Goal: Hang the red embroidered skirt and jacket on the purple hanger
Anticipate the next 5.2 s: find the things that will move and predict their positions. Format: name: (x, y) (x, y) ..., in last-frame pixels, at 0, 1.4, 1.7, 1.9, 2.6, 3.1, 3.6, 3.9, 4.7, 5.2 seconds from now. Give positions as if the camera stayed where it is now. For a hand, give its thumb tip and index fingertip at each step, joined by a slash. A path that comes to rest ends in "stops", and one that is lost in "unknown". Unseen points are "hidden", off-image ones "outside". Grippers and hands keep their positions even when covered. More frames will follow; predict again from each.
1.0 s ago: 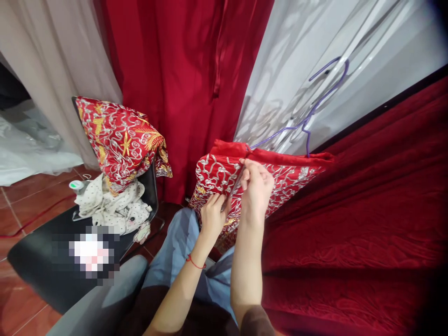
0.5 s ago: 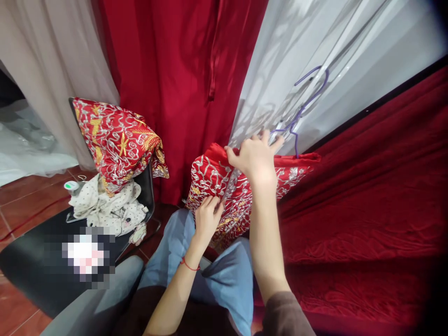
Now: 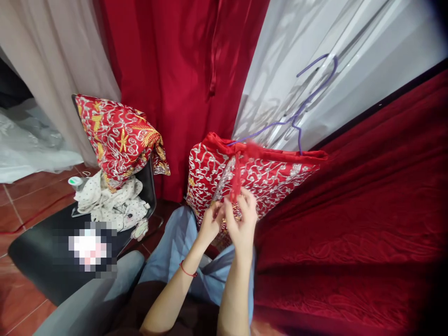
left hand: (225, 205)/(228, 210) (223, 204)/(231, 201) (223, 207)/(233, 206) (221, 205)/(224, 204) (221, 204)/(224, 208) (217, 203)/(214, 201) (226, 210)/(222, 214) (226, 213)/(222, 214) (224, 212)/(222, 215) (222, 209)/(219, 212)
right hand: (229, 200)/(226, 198) (222, 218)/(222, 218) (219, 220)/(219, 220) (222, 221)/(222, 222) (218, 218)/(217, 222) (222, 230)/(221, 218) (232, 205)/(231, 205) (226, 199)/(231, 197) (240, 205)/(244, 195) (234, 204)/(240, 193)

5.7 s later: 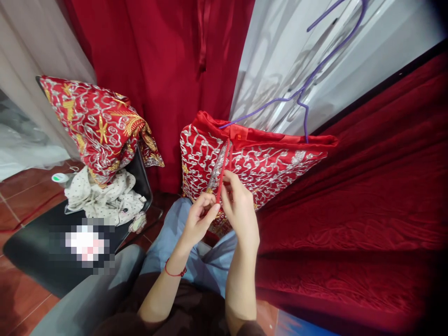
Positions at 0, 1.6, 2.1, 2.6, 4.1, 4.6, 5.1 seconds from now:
red embroidered skirt: (251, 171) (250, 171) (250, 171) (245, 176) (243, 172) (235, 187) (239, 180)
left hand: (219, 204)/(216, 205) (213, 200)/(212, 197) (215, 195)/(213, 194) (172, 137)/(173, 146) (204, 137)/(207, 143) (234, 175)/(230, 169) (214, 131)/(211, 135)
right hand: (223, 186)/(218, 172) (220, 197)/(218, 211) (218, 201)/(212, 193) (313, 176)/(306, 172) (231, 177)/(226, 177) (233, 166)/(223, 162) (246, 141)/(240, 138)

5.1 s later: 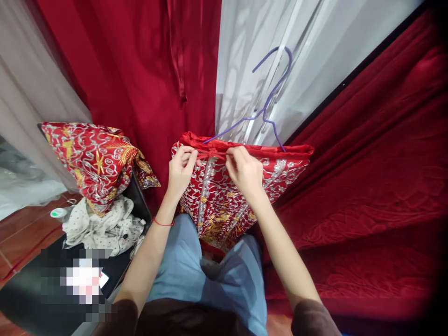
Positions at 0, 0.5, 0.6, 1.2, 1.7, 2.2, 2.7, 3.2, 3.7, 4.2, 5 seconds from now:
red embroidered skirt: (227, 191) (230, 192) (228, 193) (230, 189) (229, 187) (230, 186) (231, 190) (235, 195) (219, 195) stops
red and gold embroidered jacket: (98, 161) (98, 161) (98, 161) (98, 161) (98, 161) (98, 161) (98, 161) (98, 161) (81, 163) outside (140, 236)
left hand: (199, 152)/(198, 155) (188, 146)/(187, 148) (186, 147)/(187, 149) (195, 143)/(199, 136) (188, 131)/(192, 127) (196, 164)/(188, 156) (191, 177)/(190, 178) (182, 192)/(176, 187) (106, 188)/(133, 177) (71, 185)/(78, 189) (182, 210)/(184, 207)
right hand: (228, 156)/(223, 154) (241, 155)/(232, 147) (241, 157)/(232, 147) (298, 172)/(298, 165) (314, 162)/(296, 160) (289, 182)/(293, 174) (265, 209)/(266, 210) (268, 216)/(273, 214) (241, 229)/(264, 224) (226, 228)/(226, 223) (167, 217)/(177, 222)

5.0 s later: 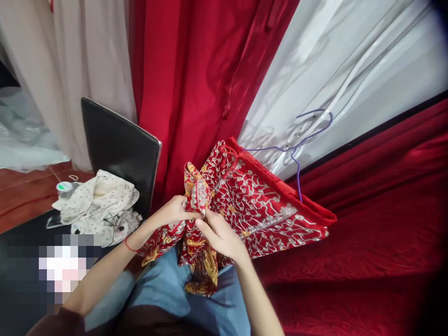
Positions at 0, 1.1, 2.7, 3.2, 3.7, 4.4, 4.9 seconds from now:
red embroidered skirt: (259, 205) (250, 216) (259, 222) stops
red and gold embroidered jacket: (193, 233) (180, 213) (266, 159) (264, 158) (264, 155) (269, 150) (255, 157)
left hand: (201, 216)/(200, 213) (176, 184)/(173, 190) (278, 150)/(266, 164) (260, 163)/(245, 163) (246, 144)/(232, 153) (249, 125)/(230, 125) (221, 138)/(213, 121)
right hand: (196, 220)/(199, 227) (221, 173)/(229, 175) (270, 162)/(256, 177) (267, 171)/(266, 185) (271, 187)/(266, 187) (312, 160)/(302, 172) (285, 170)/(295, 185)

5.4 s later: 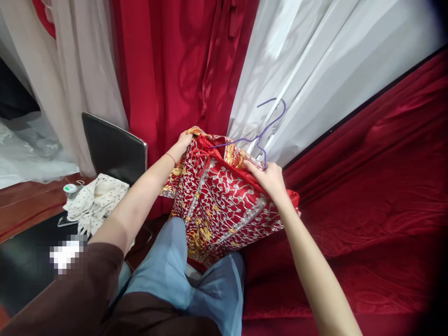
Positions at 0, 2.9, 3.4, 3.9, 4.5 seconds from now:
red and gold embroidered jacket: (221, 151) (200, 161) (198, 172) (195, 167) (200, 165)
purple hanger: (258, 137) (265, 138) (264, 140) (267, 132) (260, 134)
right hand: (244, 161)/(254, 172) (248, 167)/(258, 174) (247, 167)/(258, 174) (248, 168)/(255, 175) (280, 167)/(275, 172)

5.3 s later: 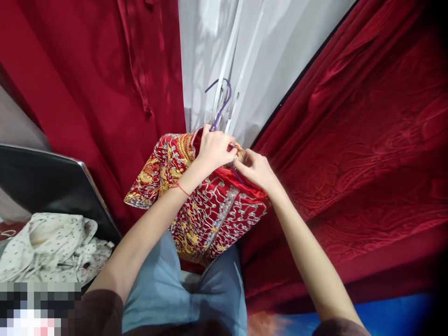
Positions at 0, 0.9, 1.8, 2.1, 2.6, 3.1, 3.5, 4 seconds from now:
red and gold embroidered jacket: (178, 163) (183, 170) (181, 172) (182, 169) (178, 168) (187, 177) (199, 187) (206, 189)
left hand: (235, 146)/(234, 148) (239, 145)/(236, 147) (238, 155)/(237, 143) (230, 155)/(234, 149) (232, 150)/(233, 150) (221, 154)/(234, 144) (176, 204)/(161, 199) (180, 229)/(180, 229)
right hand: (235, 158)/(241, 163) (288, 185)/(280, 186) (234, 199)/(232, 194) (235, 208)/(233, 204) (233, 199)/(231, 207) (208, 206)/(209, 201) (204, 223)/(205, 223) (194, 217)/(190, 224)

